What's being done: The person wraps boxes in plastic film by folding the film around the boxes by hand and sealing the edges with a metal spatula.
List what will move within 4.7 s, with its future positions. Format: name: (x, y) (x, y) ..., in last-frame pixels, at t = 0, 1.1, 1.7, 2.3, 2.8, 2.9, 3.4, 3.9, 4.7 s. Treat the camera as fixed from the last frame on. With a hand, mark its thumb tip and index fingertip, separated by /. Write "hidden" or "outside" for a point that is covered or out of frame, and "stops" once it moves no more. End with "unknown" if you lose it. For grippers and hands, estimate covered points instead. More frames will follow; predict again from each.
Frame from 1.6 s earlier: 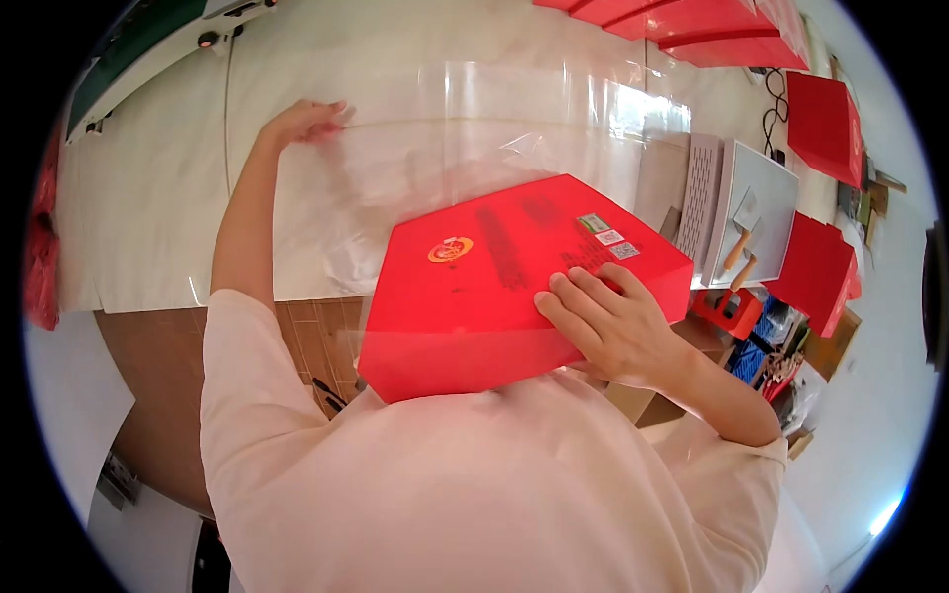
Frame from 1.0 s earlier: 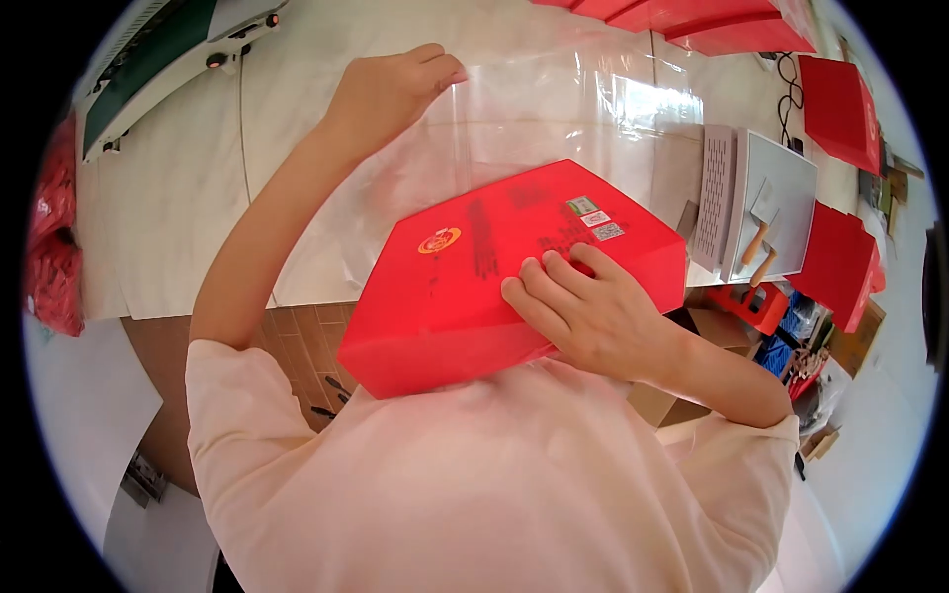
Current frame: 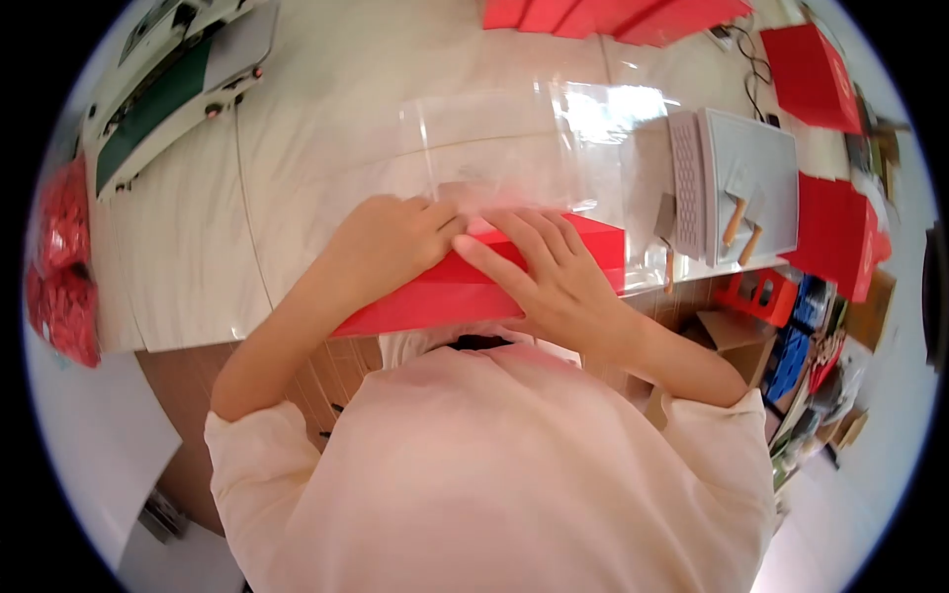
red box: (482, 282) (522, 267) (521, 264) (521, 271) (517, 278) (507, 279) (473, 295) (437, 302) (434, 277)
clear plastic film sheet: (482, 222) (546, 247) (544, 243) (543, 249) (532, 250) (523, 249) (484, 265) (428, 269) (428, 242)
metal spatula with wooden handle: (666, 230) (642, 224) (595, 174) (623, 219) (652, 200) (664, 196) (656, 192) stops
left hand: (431, 243)/(436, 238) (461, 245)/(456, 243) (456, 244)/(451, 243) (453, 257)/(447, 256) (450, 251)/(447, 251) (451, 253)/(452, 248) (449, 266)/(455, 257) (297, 277)/(291, 276) (286, 276)/(284, 272)
right hand: (493, 315)/(470, 229) (642, 261)/(646, 266) (612, 211)/(626, 200) (633, 258)/(652, 245) (656, 235)/(670, 231) (660, 224)/(675, 211) (521, 258)/(513, 236) (574, 249)/(576, 245) (589, 239)/(586, 224)

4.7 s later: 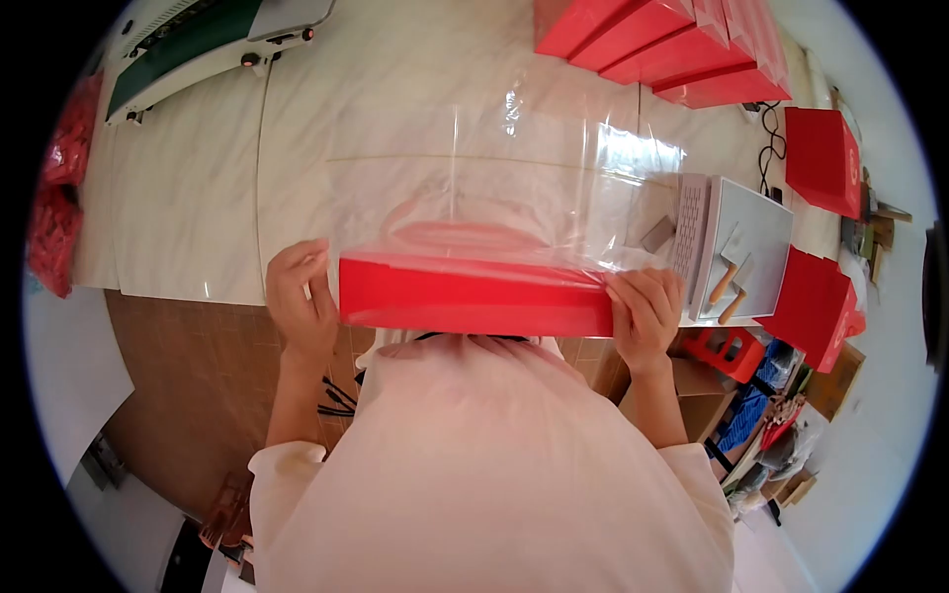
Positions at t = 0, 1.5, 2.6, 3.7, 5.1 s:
red box: (474, 294) (509, 323) (490, 320) (522, 331) (484, 323)
clear plastic film sheet: (474, 259) (512, 315) (489, 311) (538, 332) (486, 317)
left hand: (315, 258)/(317, 255) (430, 353)/(463, 309) (439, 356)/(460, 329) (445, 364)/(446, 347) (436, 371)/(430, 372)
right hand: (612, 285)/(615, 273) (675, 337)/(674, 333) (652, 317)/(645, 325) (637, 375)/(643, 375) (644, 325)/(639, 331)

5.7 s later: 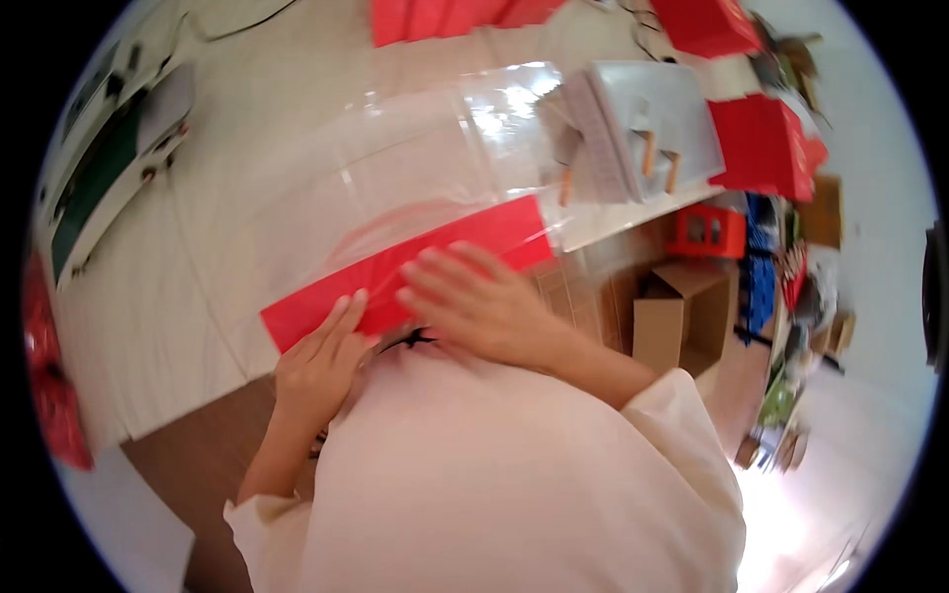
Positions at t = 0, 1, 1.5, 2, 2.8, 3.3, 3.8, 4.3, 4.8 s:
red box: (412, 270) (397, 281) (381, 289) (393, 285) (377, 279) (379, 279) (390, 275) (366, 270) (367, 258)
clear plastic film sheet: (412, 261) (396, 273) (379, 285) (393, 285) (383, 277) (384, 274) (388, 270) (362, 259) (364, 248)
left hand: (371, 334)/(353, 351) (372, 338)/(348, 347) (319, 352)/(296, 347) (309, 357)/(295, 362) (295, 339)/(288, 348) (300, 341)/(293, 352) (301, 340)/(292, 353) (301, 340)/(291, 348) (302, 349)/(289, 357)
right hand: (436, 337)/(409, 292) (421, 336)/(416, 296) (407, 309)/(413, 301) (508, 279)/(517, 259) (569, 220)/(578, 219) (587, 205)/(579, 215) (588, 197)/(578, 212) (406, 296)/(379, 265) (468, 287)/(465, 242)

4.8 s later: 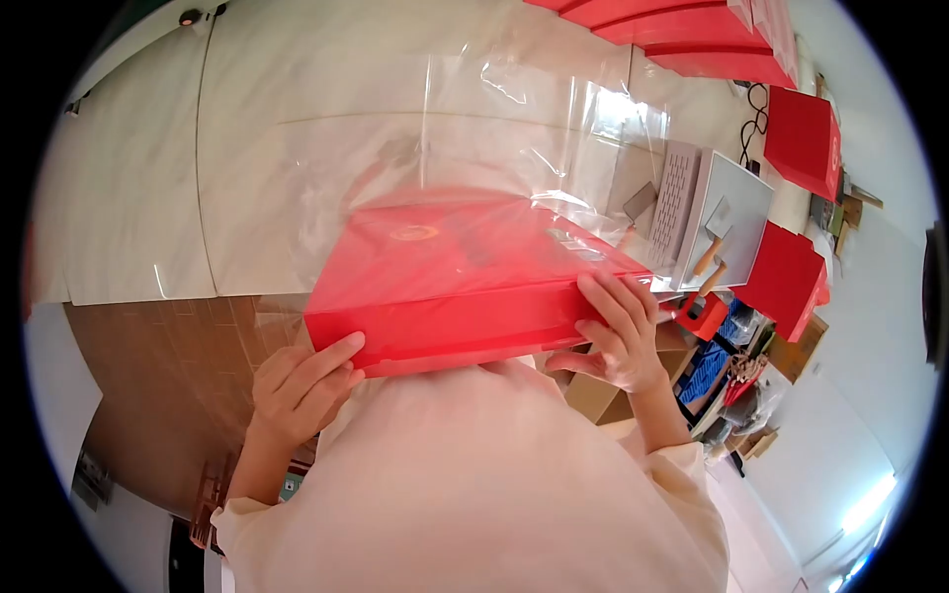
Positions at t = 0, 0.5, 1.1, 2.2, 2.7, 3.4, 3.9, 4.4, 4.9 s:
red box: (474, 289) (463, 303) (476, 330) (501, 329) (494, 325) (495, 323) (499, 334) (492, 333) (518, 331)
clear plastic film sheet: (474, 274) (463, 288) (476, 318) (501, 326) (494, 325) (495, 323) (499, 334) (492, 330) (519, 329)
left hand: (358, 365)/(339, 371) (335, 374)/(319, 386) (357, 355)/(341, 378) (374, 364)/(358, 374) (366, 346)/(347, 366) (369, 346)/(349, 366) (372, 351)/(351, 369) (371, 348)/(358, 353) (386, 362)/(390, 346)
right hand: (551, 351)/(586, 327) (564, 350)/(586, 343) (499, 365)/(523, 344) (606, 331)/(620, 338) (608, 322)/(621, 332) (611, 314)/(623, 328) (601, 355)/(591, 355) (443, 370)/(403, 354) (443, 376)/(410, 358)

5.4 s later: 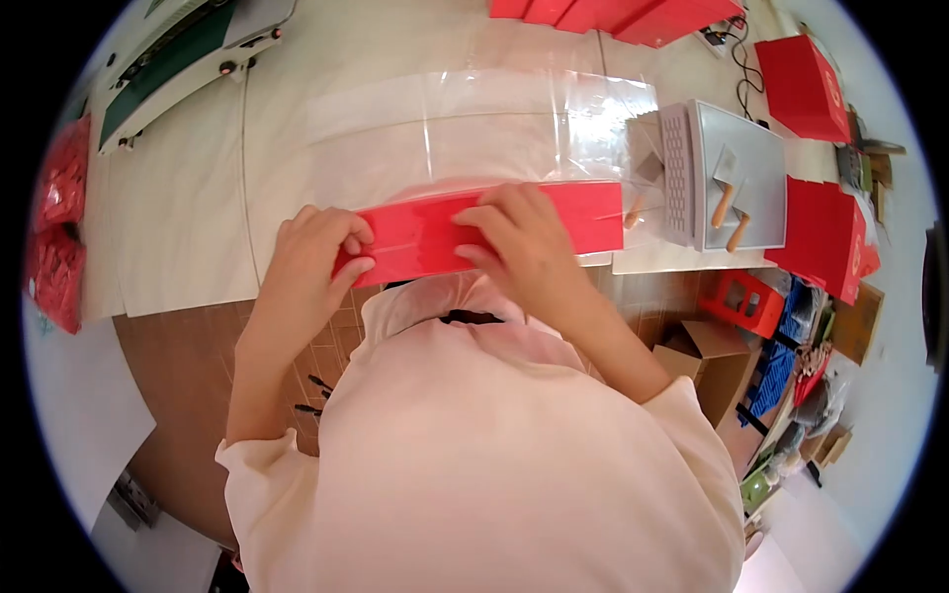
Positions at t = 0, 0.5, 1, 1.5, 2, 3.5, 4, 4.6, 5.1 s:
left hand: (359, 265)/(360, 242) (422, 263)/(425, 234) (423, 273)/(420, 265) (431, 262)/(425, 256) (432, 270)/(409, 260) (426, 255)/(402, 254) stops
right hand: (466, 252)/(459, 220) (476, 257)/(478, 241) (492, 262)/(485, 209) (506, 272)/(515, 256) (520, 273)/(532, 253) (511, 239)/(523, 228) (581, 264)/(597, 238) (610, 231)/(627, 232) (608, 226)/(627, 233)

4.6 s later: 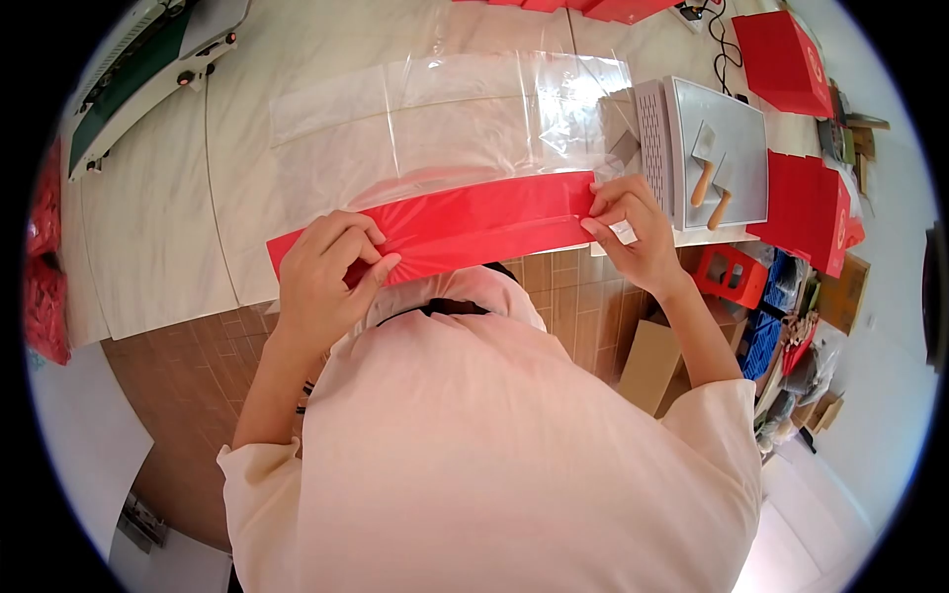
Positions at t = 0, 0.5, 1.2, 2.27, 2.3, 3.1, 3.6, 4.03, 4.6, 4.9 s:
red box: (442, 228) (441, 230) (472, 225) (427, 235) (427, 234) (440, 233) (444, 233) (450, 233) (456, 232) (432, 238)
clear plastic film sheet: (442, 228) (441, 230) (472, 225) (427, 235) (427, 234) (440, 233) (444, 233) (450, 233) (456, 232) (432, 238)
wide metal spatula with wooden handle: (704, 159) (704, 159) (704, 159) (488, 271) (488, 268) (543, 167) (506, 246) (576, 222) (592, 218) (613, 201)
right hand: (585, 223)/(603, 224) (582, 217)/(604, 225) (724, 187)/(729, 195) (569, 287)/(567, 260) (569, 284)/(566, 257) (612, 205)/(616, 187) (530, 324)/(540, 309) (574, 294)/(590, 299) (593, 286)/(607, 289) (640, 280)/(650, 263)

